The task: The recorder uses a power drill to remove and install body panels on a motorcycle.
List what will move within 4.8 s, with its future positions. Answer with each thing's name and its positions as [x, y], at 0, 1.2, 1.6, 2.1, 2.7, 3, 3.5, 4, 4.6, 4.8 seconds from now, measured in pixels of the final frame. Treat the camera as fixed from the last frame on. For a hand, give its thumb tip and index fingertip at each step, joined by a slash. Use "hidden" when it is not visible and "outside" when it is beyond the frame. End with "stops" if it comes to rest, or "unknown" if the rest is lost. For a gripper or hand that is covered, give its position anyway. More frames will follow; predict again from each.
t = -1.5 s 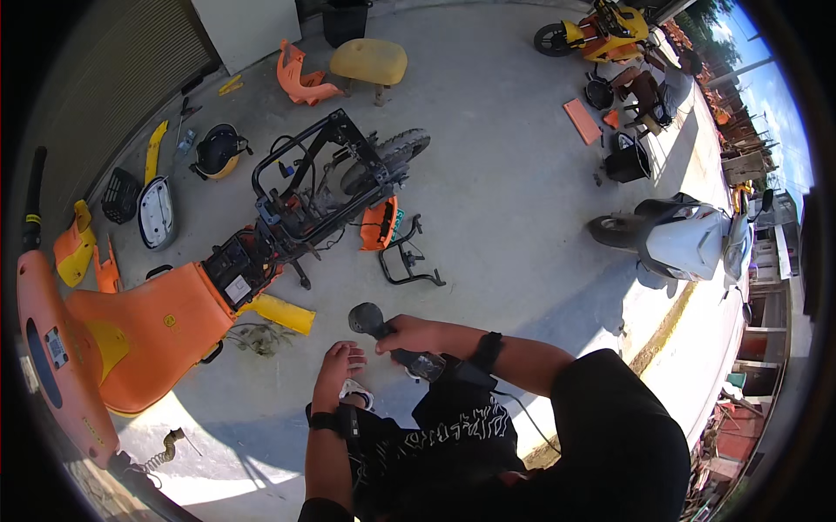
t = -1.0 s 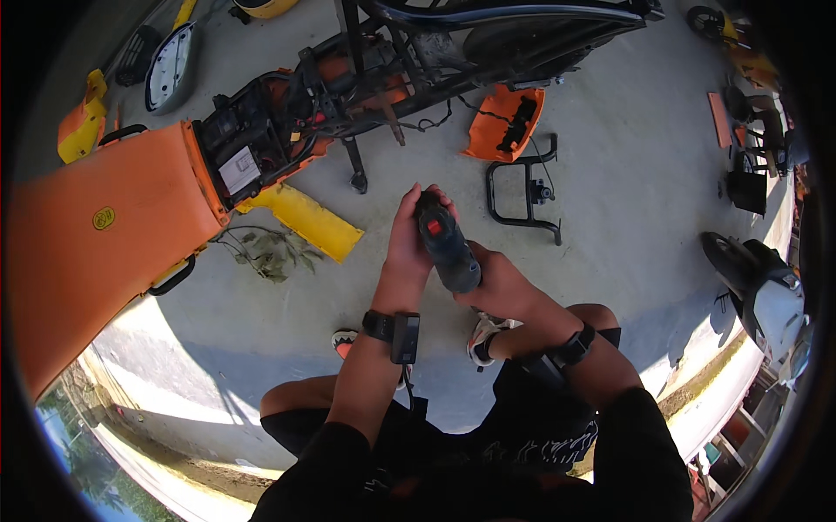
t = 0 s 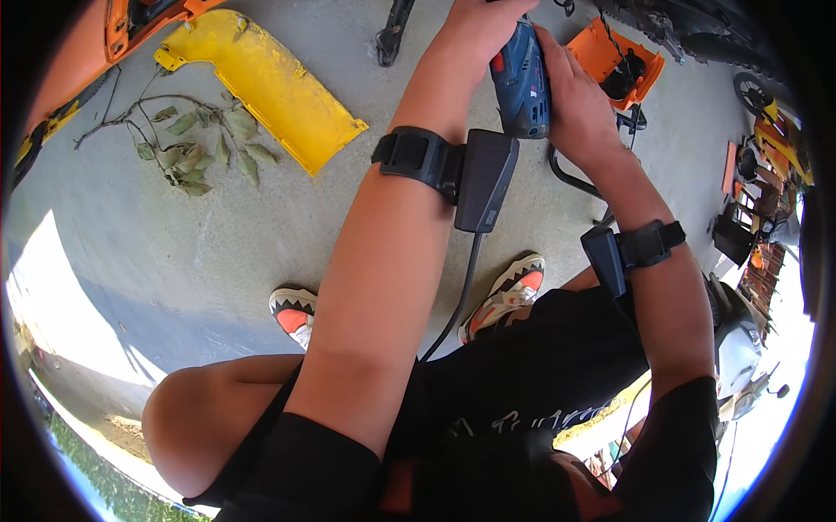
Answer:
blue cordless power drill: [520, 78] [535, 72] [534, 65] [539, 69] [502, 98] [437, 88] [496, 163] [359, 129] [263, 179] [223, 175]
left hand: outside [560, 6]/outside outside outside [450, 11]/[474, 21] outside/[434, 15] [464, 36]/[491, 77] [375, 22]/[431, 55] [251, 79]/[312, 80] [199, 74]/[264, 64]
right hand: [545, 102]/[538, 31] [544, 87]/[559, 26] [540, 89]/[560, 32] [561, 104]/[566, 41] [541, 135]/[539, 52] [488, 131]/[481, 38] [538, 217]/[556, 124] [432, 173]/[443, 78] [329, 127]/[299, 88] [253, 146]/[255, 105]

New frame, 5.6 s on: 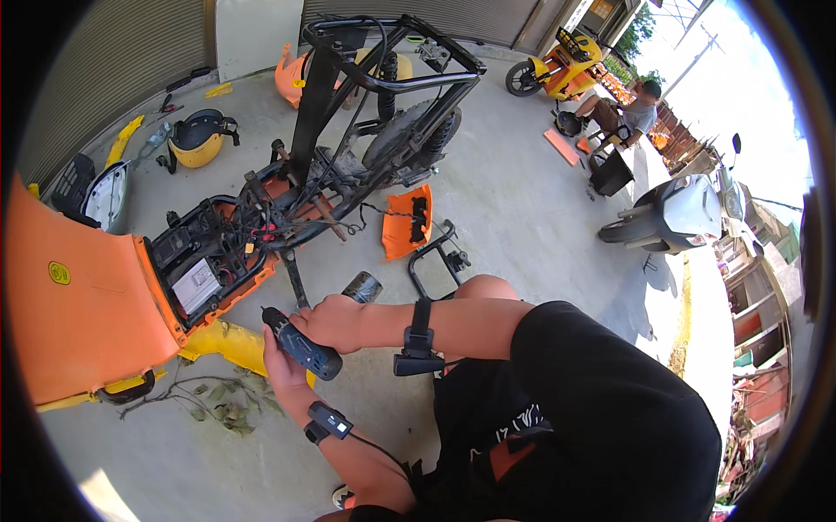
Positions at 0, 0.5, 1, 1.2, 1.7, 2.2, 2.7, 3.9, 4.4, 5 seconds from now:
blue cordless power drill: [303, 347] [312, 330] [308, 320] [307, 322] [309, 323] [308, 323] [308, 322] [306, 330] [318, 345] [271, 355]
left hand: [262, 325]/[281, 314] [278, 303]/[293, 301] [274, 295]/[291, 295] [274, 295]/[291, 296] [276, 295]/[290, 297] [270, 291]/[288, 295] [263, 287]/[280, 285] [261, 277]/[269, 277] [260, 319]/[266, 317] [236, 345]/[253, 351]
right hand: [334, 340]/[297, 313] [347, 329]/[306, 298] [344, 321]/[300, 289] [344, 323]/[299, 291] [340, 328]/[301, 293] [338, 326]/[302, 293] [340, 320]/[301, 290] [337, 332]/[302, 302] [351, 347]/[312, 317] [303, 350]/[260, 325]

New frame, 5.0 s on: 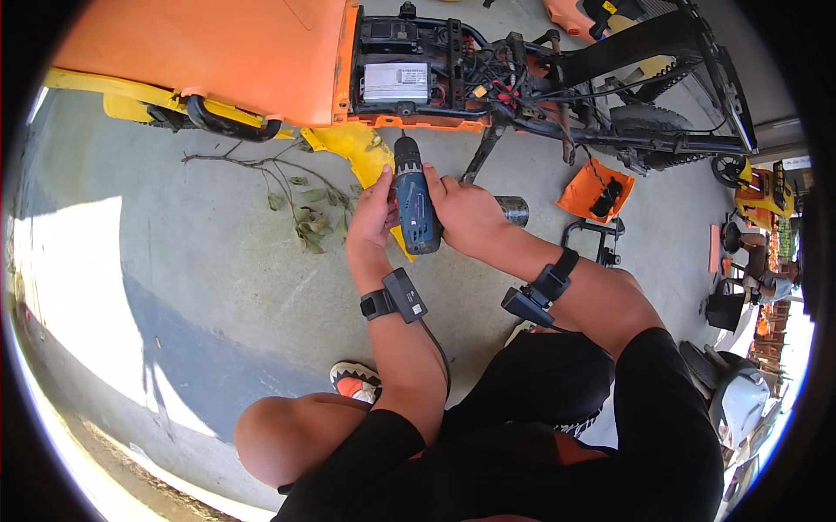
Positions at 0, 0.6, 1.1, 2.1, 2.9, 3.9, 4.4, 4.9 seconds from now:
blue cordless power drill: [415, 202] [400, 195] [390, 196] [401, 196] [445, 270] [460, 284] [460, 285] [481, 348]
bunch of small dark screws: hidden hidden hidden hidden [398, 149] [402, 148] [403, 148] [380, 225]
left hand: [386, 167]/[399, 185] [381, 158]/[396, 174] [368, 141]/[382, 155] [396, 126]/[390, 133] [388, 126]/[395, 135] [392, 118]/[394, 127] [391, 132]/[397, 135] [379, 213]/[382, 197]
right hand: [452, 222]/[432, 168] [432, 214]/[415, 160] [418, 212]/[412, 167] [426, 217]/[414, 174] [480, 290]/[461, 242] [492, 310]/[481, 253] [493, 308]/[483, 255] [530, 394]/[493, 342]

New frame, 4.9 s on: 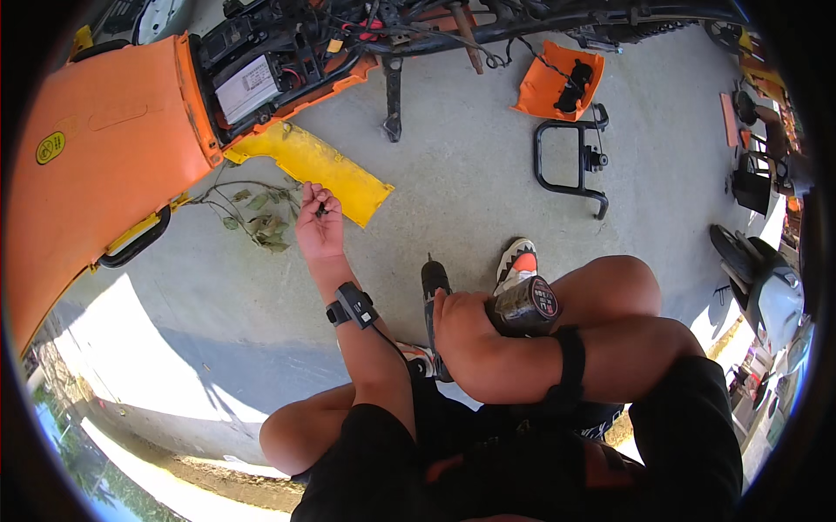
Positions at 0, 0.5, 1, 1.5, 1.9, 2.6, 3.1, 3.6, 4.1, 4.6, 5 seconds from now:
blue cordless power drill: [436, 313] [524, 366] [678, 411] [707, 433] hidden hidden hidden hidden hidden hidden hidden
left hand: [316, 197]/[313, 181] [436, 325]/[441, 323] [706, 357]/[701, 362] unknown
right hand: [497, 353]/[449, 304] [545, 392]/[546, 340] [672, 437]/[677, 412] [704, 452]/[699, 453] [712, 230]/[709, 233] [646, 189]/[644, 188] [803, 240]/[803, 243] unknown

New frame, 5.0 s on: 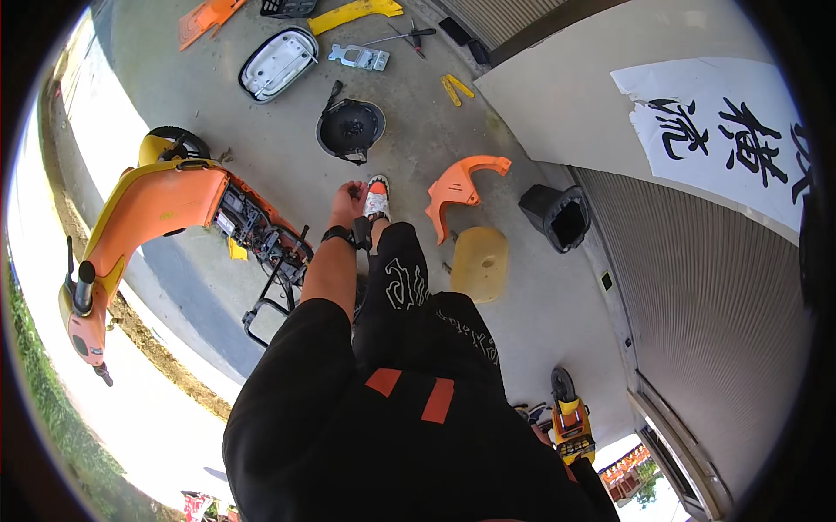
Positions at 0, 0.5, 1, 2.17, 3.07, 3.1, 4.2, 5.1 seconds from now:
blue cordless power drill: hidden hidden hidden [257, 212] hidden hidden [348, 178] [299, 190]
yellow helmet with black lining: [350, 129] [350, 129] [350, 129] [350, 129] [350, 129] [353, 125] [311, 83] [311, 83]
left hand: [348, 184]/[354, 183] [329, 178]/[336, 179] [296, 285]/[295, 270] [306, 224]/[279, 216] [503, 266]/[510, 265] [492, 261]/[499, 259] [365, 174]/[358, 181] [318, 228]/[311, 218]
right hand: [522, 430]/[525, 430] [518, 376]/[523, 372] [526, 196]/[529, 198] [276, 227]/[282, 212] [372, 112]/[372, 99] [372, 112]/[373, 100] [334, 124]/[358, 118] [286, 172]/[286, 196]

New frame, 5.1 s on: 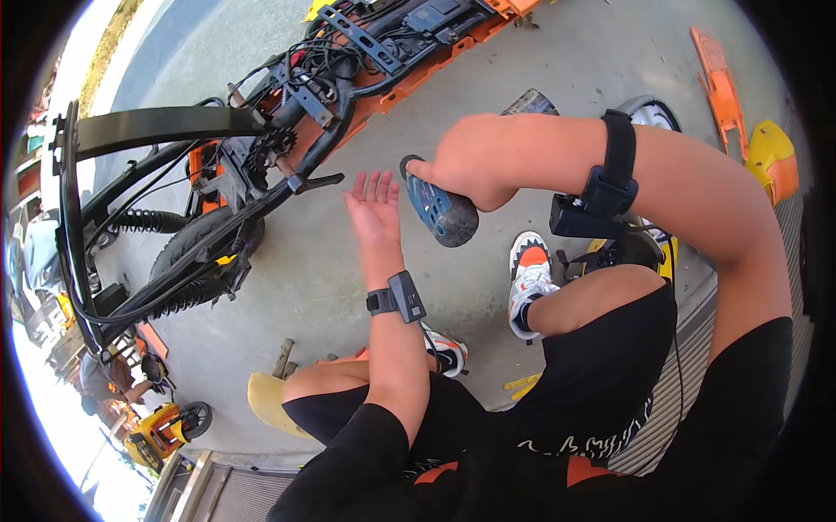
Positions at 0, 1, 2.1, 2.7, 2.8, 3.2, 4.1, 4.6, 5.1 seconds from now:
blue cordless power drill: [439, 206] [436, 192] [366, 219] [369, 210] [369, 210] [370, 212] [381, 204] [396, 203] [456, 159]
black pedal crank arm: [320, 181] [303, 191] [296, 191] [301, 183] [302, 183] [308, 181] [325, 160] [334, 153] [341, 141]
left hand: [346, 189]/[370, 171] [292, 200]/[295, 183] [282, 207]/[335, 163] [281, 208]/[330, 154] [282, 208]/[329, 154] [293, 199]/[325, 157] [333, 145]/[338, 139] [346, 143]/[359, 140] [413, 101]/[434, 95]
right hand: [493, 190]/[430, 161] [474, 188]/[387, 148] [401, 216]/[358, 189] [401, 204]/[358, 179] [401, 203]/[358, 179] [403, 205]/[365, 179] [410, 199]/[376, 178] [422, 204]/[383, 184] [492, 178]/[454, 138]

